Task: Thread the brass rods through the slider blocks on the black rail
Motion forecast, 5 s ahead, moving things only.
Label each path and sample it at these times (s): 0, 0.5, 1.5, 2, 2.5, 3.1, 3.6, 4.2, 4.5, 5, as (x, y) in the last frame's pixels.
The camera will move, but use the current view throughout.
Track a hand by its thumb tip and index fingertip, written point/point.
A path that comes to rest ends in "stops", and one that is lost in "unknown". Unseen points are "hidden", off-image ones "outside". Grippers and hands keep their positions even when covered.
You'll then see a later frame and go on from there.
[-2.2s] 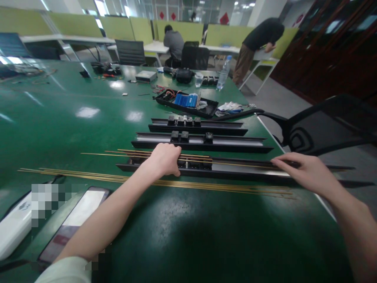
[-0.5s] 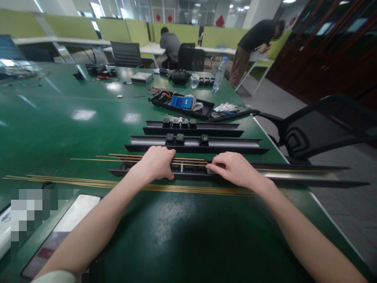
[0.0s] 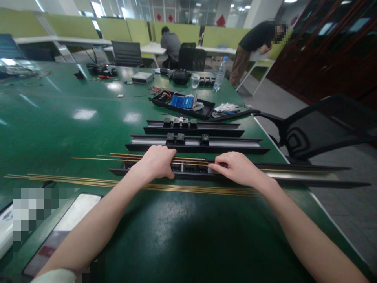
right hand: (209, 165)/(221, 172) (213, 165)/(225, 173) (223, 166)/(230, 172) (243, 169)/(243, 173) (258, 170)/(256, 173) (264, 167)/(263, 168) (211, 168)/(213, 168) (204, 166)/(211, 172) stops

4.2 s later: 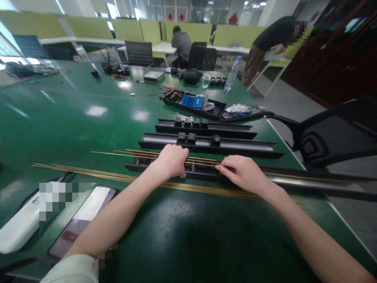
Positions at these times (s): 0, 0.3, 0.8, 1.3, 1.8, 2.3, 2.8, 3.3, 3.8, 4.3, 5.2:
long thin brass rod: (214, 164) (215, 164) (215, 164) (218, 165) stops
right hand: (217, 167)/(222, 173) (217, 167)/(221, 172) (218, 167)/(221, 173) (224, 168)/(222, 172) (231, 168)/(229, 172) (237, 170)/(235, 171) (250, 173)/(250, 172) (258, 174)/(257, 173) (272, 175)/(268, 174) (231, 166)/(232, 173) (219, 167)/(225, 177)

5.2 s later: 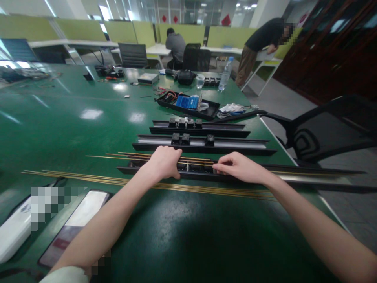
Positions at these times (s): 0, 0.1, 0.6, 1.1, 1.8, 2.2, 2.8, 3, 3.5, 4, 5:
right hand: (212, 166)/(219, 176) (215, 166)/(221, 176) (231, 169)/(235, 176) (244, 171)/(242, 172) (258, 173)/(247, 170) (263, 175)/(250, 170) (242, 162)/(237, 166) (223, 162)/(226, 171) (209, 164)/(215, 172) (212, 166)/(215, 173) (223, 167)/(224, 173)

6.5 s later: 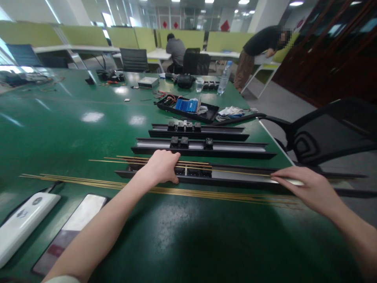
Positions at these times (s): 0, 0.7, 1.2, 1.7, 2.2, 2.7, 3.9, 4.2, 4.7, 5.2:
right hand: (275, 178)/(272, 176) (299, 180)/(291, 177) (217, 173)/(211, 172) (216, 172)/(209, 171) (218, 173)/(212, 171) (222, 173)/(218, 172) (240, 175)/(235, 174) (243, 176)/(241, 175) (236, 166)/(234, 168) (205, 167)/(216, 177)

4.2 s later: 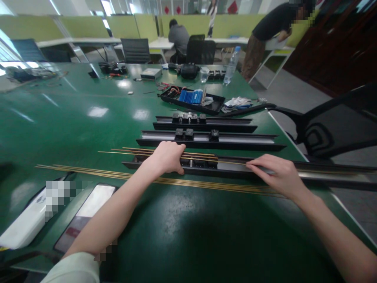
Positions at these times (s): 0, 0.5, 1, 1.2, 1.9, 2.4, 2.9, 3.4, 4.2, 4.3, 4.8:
left hand: (183, 173)/(180, 155) (183, 173)/(181, 155) (182, 173)/(181, 155) (183, 173)/(181, 155) (183, 173)/(181, 155) (183, 173)/(180, 155) (183, 173)/(180, 155) (184, 173)/(180, 155) (174, 171)/(175, 153) (173, 170)/(172, 150) (166, 166)/(159, 149)
right hand: (250, 168)/(247, 167) (243, 158)/(241, 160) (210, 159)/(222, 169) (213, 160)/(222, 170) (217, 160)/(225, 170) (223, 162)/(229, 169) (234, 164)/(235, 168) (248, 166)/(246, 168) (265, 167)/(262, 169) (266, 167)/(263, 169) (242, 162)/(238, 163)

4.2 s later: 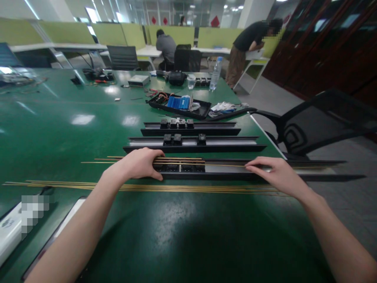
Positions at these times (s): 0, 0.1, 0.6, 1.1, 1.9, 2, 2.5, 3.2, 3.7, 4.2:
left hand: (162, 178)/(163, 159) (161, 177)/(160, 156) (154, 173)/(147, 156) (151, 170)/(141, 157) (165, 173)/(155, 156) (164, 174)/(156, 156) (166, 173)/(155, 160) stops
right hand: (247, 167)/(246, 169) (248, 167)/(246, 169) (227, 164)/(224, 164) (207, 166)/(207, 168) (206, 165)/(207, 169) (207, 165)/(206, 169) (209, 165)/(207, 168) (213, 165)/(212, 168) (219, 166)/(221, 169) (228, 167)/(231, 170)

